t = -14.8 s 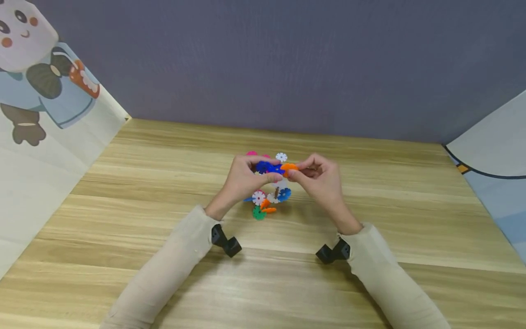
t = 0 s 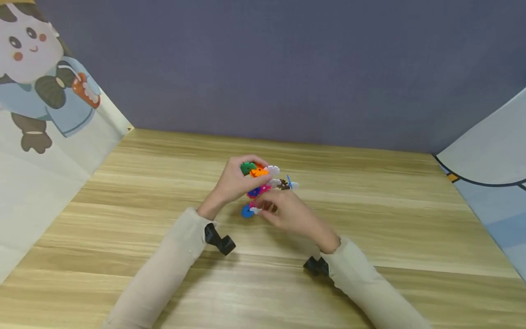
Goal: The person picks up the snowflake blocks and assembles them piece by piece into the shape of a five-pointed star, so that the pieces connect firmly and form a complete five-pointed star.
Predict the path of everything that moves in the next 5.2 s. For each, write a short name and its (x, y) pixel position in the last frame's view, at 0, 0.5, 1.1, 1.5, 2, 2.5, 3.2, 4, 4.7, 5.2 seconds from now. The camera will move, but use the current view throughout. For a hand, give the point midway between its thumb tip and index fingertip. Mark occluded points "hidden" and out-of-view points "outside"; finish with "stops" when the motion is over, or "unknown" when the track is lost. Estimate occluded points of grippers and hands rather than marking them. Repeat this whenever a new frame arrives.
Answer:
multicolored snowflake block assembly: (263, 186) (262, 182) (263, 184) (265, 187) (265, 188) (266, 189) (268, 192) (273, 197) stops
orange and green snowflake block cluster: (254, 170) (251, 169) (254, 170) (255, 171) (256, 173) (257, 174) (259, 176) (266, 182) stops
white snowflake block: (273, 170) (270, 167) (273, 169) (274, 171) (274, 173) (276, 174) (278, 177) (284, 184) stops
blue, pink and white snowflake block cluster: (251, 210) (250, 208) (273, 221) (279, 228) (279, 222) (280, 231) (293, 222) (304, 179) (303, 180) (299, 183)
left hand: (272, 173) (269, 171) (272, 173) (273, 175) (274, 176) (276, 178) (278, 181) (283, 188) stops
right hand: (259, 212) (250, 212) (270, 228) (284, 227) (279, 227) (285, 233) (291, 228) (302, 184) (302, 184) (298, 188)

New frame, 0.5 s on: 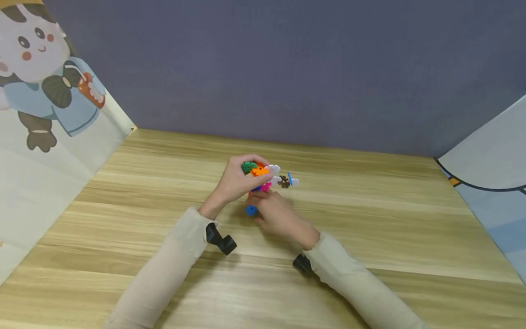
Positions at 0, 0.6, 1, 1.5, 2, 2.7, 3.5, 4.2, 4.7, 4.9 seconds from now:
multicolored snowflake block assembly: (265, 184) (266, 186) (268, 188) (268, 190) (269, 191) (271, 193) (276, 199) stops
orange and green snowflake block cluster: (255, 170) (257, 171) (258, 173) (259, 174) (260, 175) (262, 178) (269, 184) (269, 186) (267, 185) (265, 184)
white snowflake block: (274, 169) (276, 171) (277, 173) (278, 174) (279, 176) (281, 179) (287, 185) stops
blue, pink and white snowflake block cluster: (253, 209) (276, 222) (282, 230) (281, 224) (283, 232) (296, 224) (307, 181) (306, 182) (303, 185) (303, 186)
left hand: (273, 172) (275, 174) (276, 177) (277, 178) (279, 180) (280, 183) (286, 189) stops
right hand: (252, 214) (272, 229) (286, 229) (281, 228) (287, 234) (294, 230) (305, 186) (305, 186) (301, 190) (299, 192)

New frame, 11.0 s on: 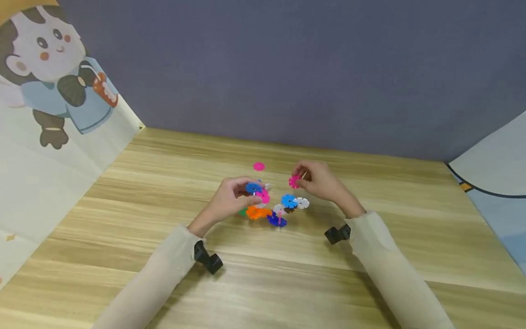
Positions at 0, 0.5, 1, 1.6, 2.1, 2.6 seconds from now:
pink snowflake block: (294, 182) (287, 185) (277, 197) (275, 202) (270, 205) (267, 205)
right hand: (297, 180) (289, 185) (278, 195) (275, 201) (271, 204) (271, 202)

